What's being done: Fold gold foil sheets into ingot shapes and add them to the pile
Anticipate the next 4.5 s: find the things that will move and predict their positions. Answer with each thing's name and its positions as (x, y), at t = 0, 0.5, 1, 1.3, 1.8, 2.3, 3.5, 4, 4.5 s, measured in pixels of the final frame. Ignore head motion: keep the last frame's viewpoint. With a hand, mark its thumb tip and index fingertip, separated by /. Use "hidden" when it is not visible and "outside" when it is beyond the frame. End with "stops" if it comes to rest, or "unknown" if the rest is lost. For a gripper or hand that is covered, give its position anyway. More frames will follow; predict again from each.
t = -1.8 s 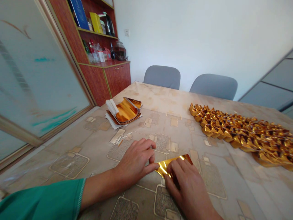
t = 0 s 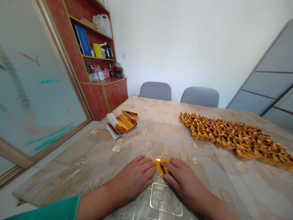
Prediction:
folded gold foil sheet: (160, 166) (170, 168) (169, 171) (171, 172) (170, 175) (166, 171) (162, 160) (160, 161) (159, 162)
left hand: (155, 180)/(161, 172) (155, 179)/(164, 169) (160, 166)/(161, 168) (161, 166)/(161, 169) (162, 168)/(161, 168) (159, 162)/(162, 162) (158, 182)/(156, 172) (151, 167)/(150, 168) (150, 166)/(149, 168)
right hand: (165, 175)/(162, 174) (183, 169)/(176, 170) (177, 179)/(174, 181) (170, 161)/(164, 163) (160, 158)/(156, 152) (182, 175)/(170, 168) (163, 171)/(163, 174) (163, 162)/(164, 168) (163, 163)/(164, 166)

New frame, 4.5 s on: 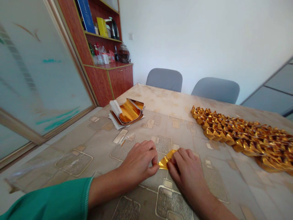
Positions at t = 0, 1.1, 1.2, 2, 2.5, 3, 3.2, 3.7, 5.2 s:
folded gold foil sheet: (166, 161) (169, 161) (168, 160) (171, 160) (176, 158) (179, 180) (178, 180) (176, 174) (176, 174)
left hand: (155, 164)/(154, 166) (158, 181)/(165, 172) (156, 182)/(164, 172) (166, 164)/(172, 156) (166, 157)/(168, 161) (176, 183)/(171, 185) (172, 191)/(176, 188) (168, 183)/(169, 184) (168, 187)/(178, 184)
right hand: (170, 162)/(172, 165) (172, 164)/(174, 165) (172, 165)/(174, 166) (179, 153)/(175, 155) (182, 157)/(185, 162) (186, 189)/(186, 196) (185, 189)/(186, 194) (183, 171)/(184, 177) (179, 172)/(180, 176)

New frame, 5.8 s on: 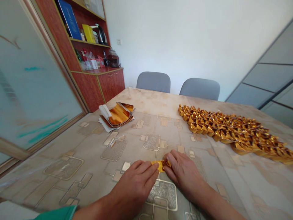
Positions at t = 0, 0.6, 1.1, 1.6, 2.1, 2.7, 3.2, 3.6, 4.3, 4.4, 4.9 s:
folded gold foil sheet: (160, 166) (162, 165) (164, 164) (169, 158) (168, 151) (168, 156) (167, 149) (164, 148) (162, 150) (162, 150) (160, 151)
left hand: (156, 183)/(161, 173) (162, 168)/(159, 163) (163, 169)/(164, 164) (166, 155)/(164, 160) (166, 149)/(161, 155) (169, 155)/(164, 153) (168, 161)/(169, 150) (165, 148)/(165, 142) (164, 145)/(156, 140) (164, 144)/(158, 138) (160, 146)/(155, 142)
right hand: (164, 166)/(167, 166) (168, 162)/(166, 165) (169, 160)/(168, 164) (180, 147)/(180, 148) (171, 156)/(170, 149) (172, 154)/(173, 152) (176, 150)/(172, 147) (165, 155)/(163, 156) (165, 153)/(166, 161) (164, 153)/(167, 162) (166, 162)/(157, 152)

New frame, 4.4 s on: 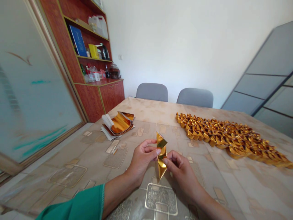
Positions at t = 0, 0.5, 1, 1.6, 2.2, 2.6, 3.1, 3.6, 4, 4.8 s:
folded gold foil sheet: (162, 155) (159, 156) (160, 155) (162, 150) (160, 152) (158, 150) stops
left hand: (163, 149)/(157, 144) (160, 151)/(155, 148) (161, 152)/(156, 150) (165, 156)/(159, 154) (159, 148)/(155, 146) (160, 150)/(156, 148) (161, 151)/(157, 151) (162, 150)/(159, 150) (163, 151)/(161, 150) (163, 153)/(160, 149)
right hand: (163, 158)/(166, 167) (165, 166)/(156, 157) (166, 166)/(158, 166) (167, 153)/(169, 161) (165, 162)/(161, 153) (163, 165)/(161, 165) (162, 161)/(160, 167) (163, 153)/(165, 159) stops

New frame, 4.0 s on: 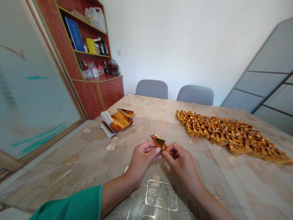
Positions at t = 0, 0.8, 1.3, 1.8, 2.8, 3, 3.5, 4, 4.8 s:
folded gold foil sheet: (161, 145) (159, 145) (159, 145) (157, 145) (161, 147) (163, 147) (165, 147) (166, 152) (160, 157)
left hand: (164, 149)/(161, 148) (164, 150)/(160, 146) (163, 149)/(160, 144) (162, 147)/(159, 146) (164, 150)/(154, 151) (163, 150)/(159, 147) (165, 154)/(167, 153) (162, 153)/(161, 156) (159, 147)/(156, 148)
right hand: (164, 151)/(166, 157) (164, 150)/(166, 156) (162, 152)/(167, 157) (162, 151)/(164, 156) (164, 152)/(168, 158) (165, 151)/(170, 159) (167, 152)/(172, 158) (167, 152)/(168, 156) (163, 164)/(158, 158)

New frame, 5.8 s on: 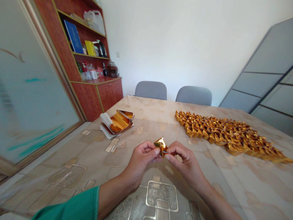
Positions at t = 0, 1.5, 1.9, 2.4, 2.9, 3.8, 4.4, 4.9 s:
folded gold foil sheet: (162, 147) (163, 148) (163, 149) (162, 150) (164, 150) (167, 162) (167, 165) (167, 165)
left hand: (162, 150)/(156, 152) (166, 154)/(159, 154) (166, 153)/(158, 153) (164, 153)/(156, 154) (165, 155)/(157, 152) (167, 160)/(160, 154) (169, 165)/(162, 165) (168, 165)/(162, 165)
right hand: (165, 154)/(166, 160) (167, 152)/(167, 156) (165, 153)/(170, 150) (166, 152)/(167, 156) (162, 155)/(166, 156) (165, 151)/(167, 160) stops

